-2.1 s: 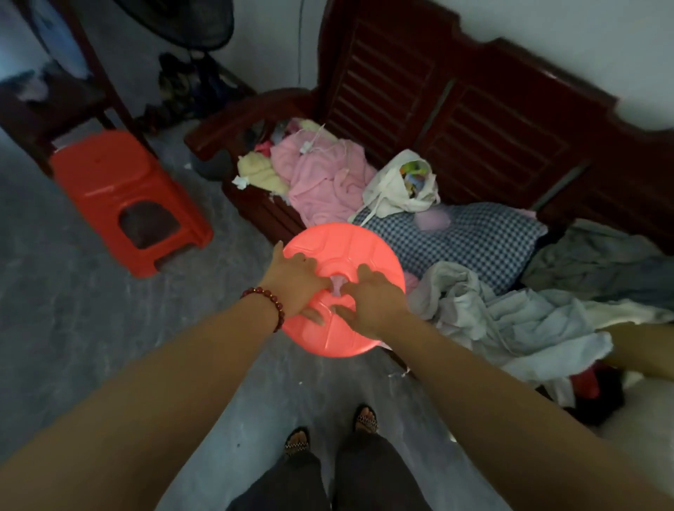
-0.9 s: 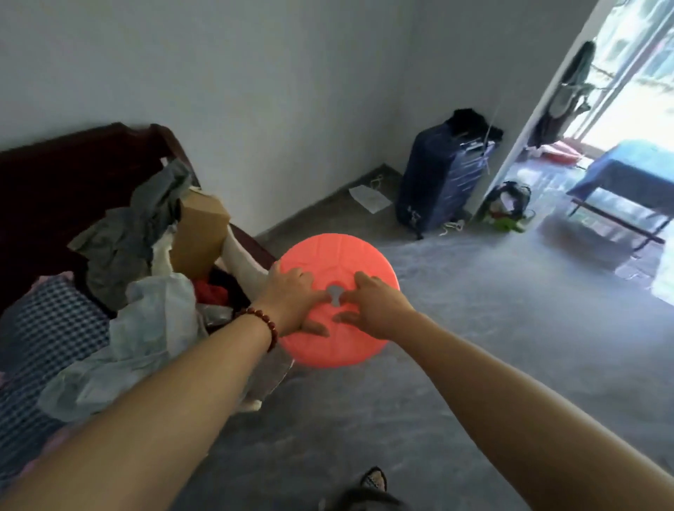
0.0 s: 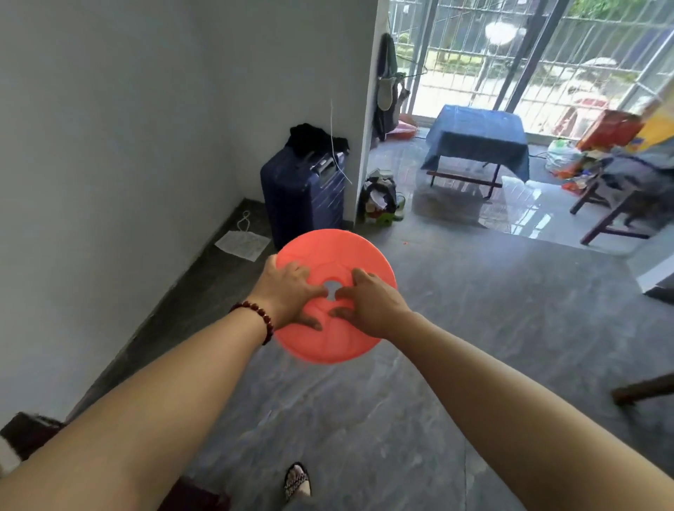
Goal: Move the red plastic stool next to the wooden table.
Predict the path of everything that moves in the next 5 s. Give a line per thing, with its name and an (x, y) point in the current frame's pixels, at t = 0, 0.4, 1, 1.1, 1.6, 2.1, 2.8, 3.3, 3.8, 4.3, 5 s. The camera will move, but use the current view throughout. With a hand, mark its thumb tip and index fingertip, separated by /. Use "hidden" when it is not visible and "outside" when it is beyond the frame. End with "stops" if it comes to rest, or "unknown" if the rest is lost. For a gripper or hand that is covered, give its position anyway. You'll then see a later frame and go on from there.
round red plastic stool: (331, 294) (384, 239) (481, 174) (483, 170) (484, 124) (503, 109) (549, 88) (556, 64) (579, 69) (613, 60) (621, 57)
left hand: (326, 324)/(329, 285) (372, 260)/(384, 234) (472, 186)/(481, 171) (474, 181)/(482, 168) (476, 131)/(484, 122) (495, 115)/(505, 108) (542, 94)/(549, 89) (546, 71)/(556, 66) (570, 72)/(580, 69) (604, 63)/(612, 60) (612, 60)/(620, 58)
right hand: (329, 310)/(334, 293) (379, 250)/(385, 243) (476, 183)/(479, 182) (477, 178)/(480, 178) (480, 128)/(483, 130) (500, 113)/(502, 115) (547, 90)/(549, 93) (552, 67)/(554, 69) (576, 71)/(577, 76) (610, 62)/(610, 65) (620, 59)/(619, 61)

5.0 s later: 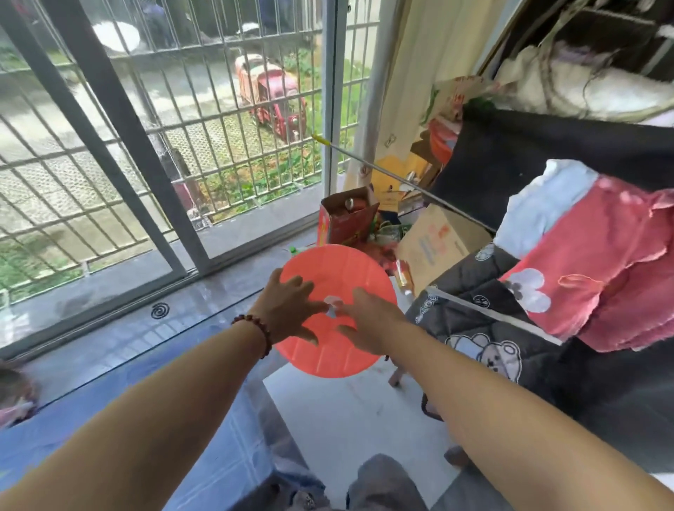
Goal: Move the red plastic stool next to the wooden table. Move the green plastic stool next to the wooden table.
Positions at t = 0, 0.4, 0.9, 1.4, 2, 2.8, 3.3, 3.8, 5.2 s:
round red plastic stool: (333, 310) (326, 293) (314, 302) (311, 328) (313, 358) (314, 377) stops
left hand: (320, 337)/(331, 303) (326, 303)/(326, 276) (310, 303)/(312, 281) (303, 330)/(304, 313) (309, 361)/(306, 346) (309, 376)/(306, 366) (307, 359)/(303, 351) (280, 324)/(273, 319) (239, 302)/(225, 296)
right hand: (336, 323)/(332, 305) (337, 289)/(330, 281) (323, 293)/(316, 288) (314, 318)/(310, 318) (316, 351)/(315, 352) (317, 367)/(315, 369) (311, 353)/(305, 349) (290, 319)/(282, 310) (263, 290)/(259, 278)

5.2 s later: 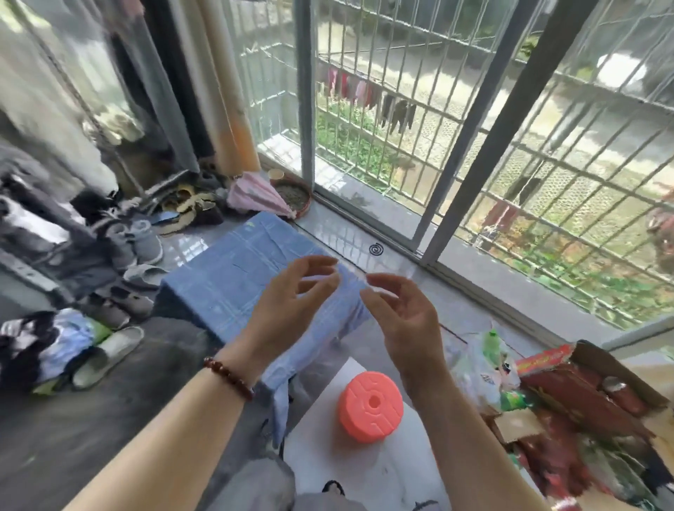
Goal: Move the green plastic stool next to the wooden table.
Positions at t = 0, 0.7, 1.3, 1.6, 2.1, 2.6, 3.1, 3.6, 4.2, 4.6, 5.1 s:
left hand: (337, 274)/(340, 261) outside outside unknown
right hand: (360, 291)/(366, 281) (22, 387)/(12, 383) outside unknown

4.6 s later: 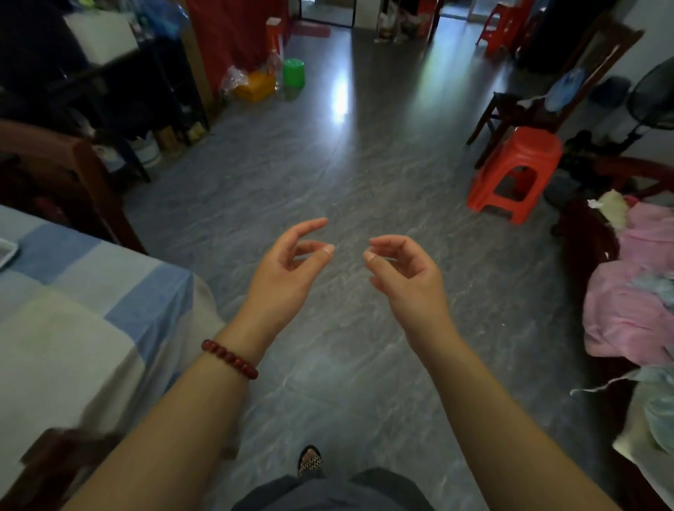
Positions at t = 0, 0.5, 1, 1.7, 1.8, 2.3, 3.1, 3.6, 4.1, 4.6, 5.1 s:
left hand: (333, 246)/(333, 217) (309, 136)/(307, 120) (317, 64)/(315, 55) (302, 5)/(302, 3) (302, 2)/(303, 1) outside outside outside outside outside outside
right hand: (363, 254)/(369, 243) (328, 143)/(328, 128) (329, 70)/(330, 55) (312, 12)/(313, 2) (312, 11)/(312, 3) outside outside outside outside outside outside

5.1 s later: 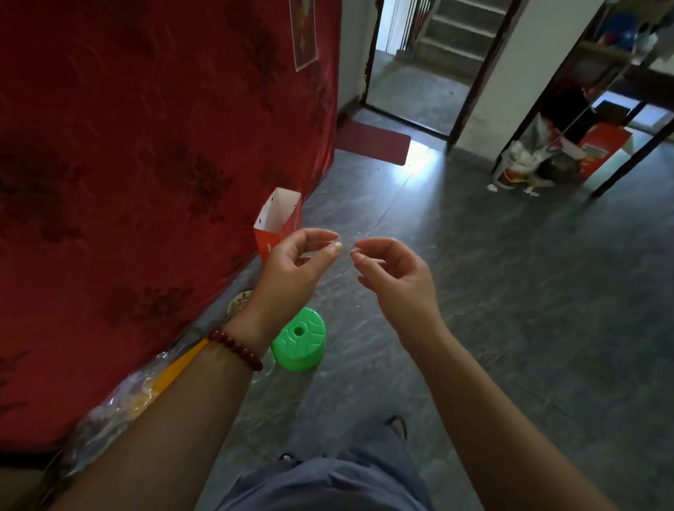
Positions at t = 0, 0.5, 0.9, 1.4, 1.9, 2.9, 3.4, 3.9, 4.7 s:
round green plastic stool: (300, 338) (300, 338) (300, 338) (300, 338) (300, 338) (300, 335) (298, 310) (276, 263) (246, 266)
left hand: (338, 242)/(339, 235) (337, 157)/(337, 151) (311, 165)/(309, 160) (295, 217)/(291, 211) (295, 288)/(294, 282) (307, 342)/(299, 336) (306, 316)/(297, 308) (290, 269)/(277, 258) (279, 262)/(252, 257)
right hand: (352, 256)/(354, 249) (345, 159)/(344, 152) (314, 167)/(311, 160) (301, 224)/(295, 220) (298, 284)/(290, 283) (303, 339)/(301, 333) (300, 312)/(300, 308) (281, 259)/(277, 258) (261, 248)/(252, 253)

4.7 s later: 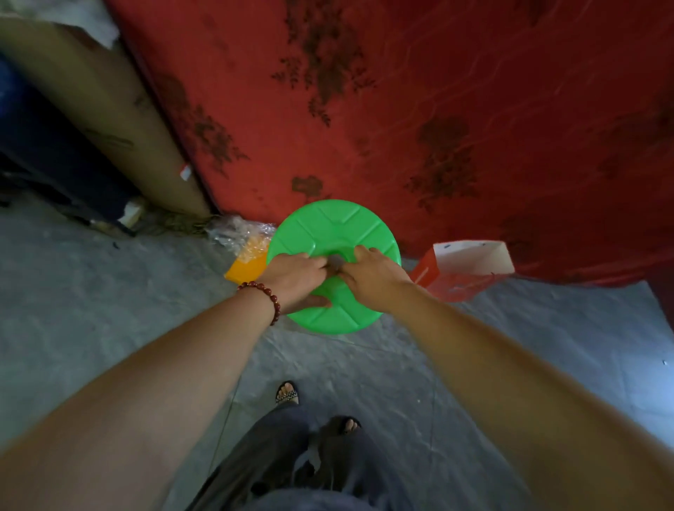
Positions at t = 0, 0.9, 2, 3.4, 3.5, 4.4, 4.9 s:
round green plastic stool: (334, 266) (77, 348) outside outside outside hidden hidden
left hand: (333, 301)/(333, 268) (111, 382)/(101, 339) outside outside outside unknown
right hand: (342, 272)/(341, 265) (94, 349)/(112, 338) outside outside outside unknown

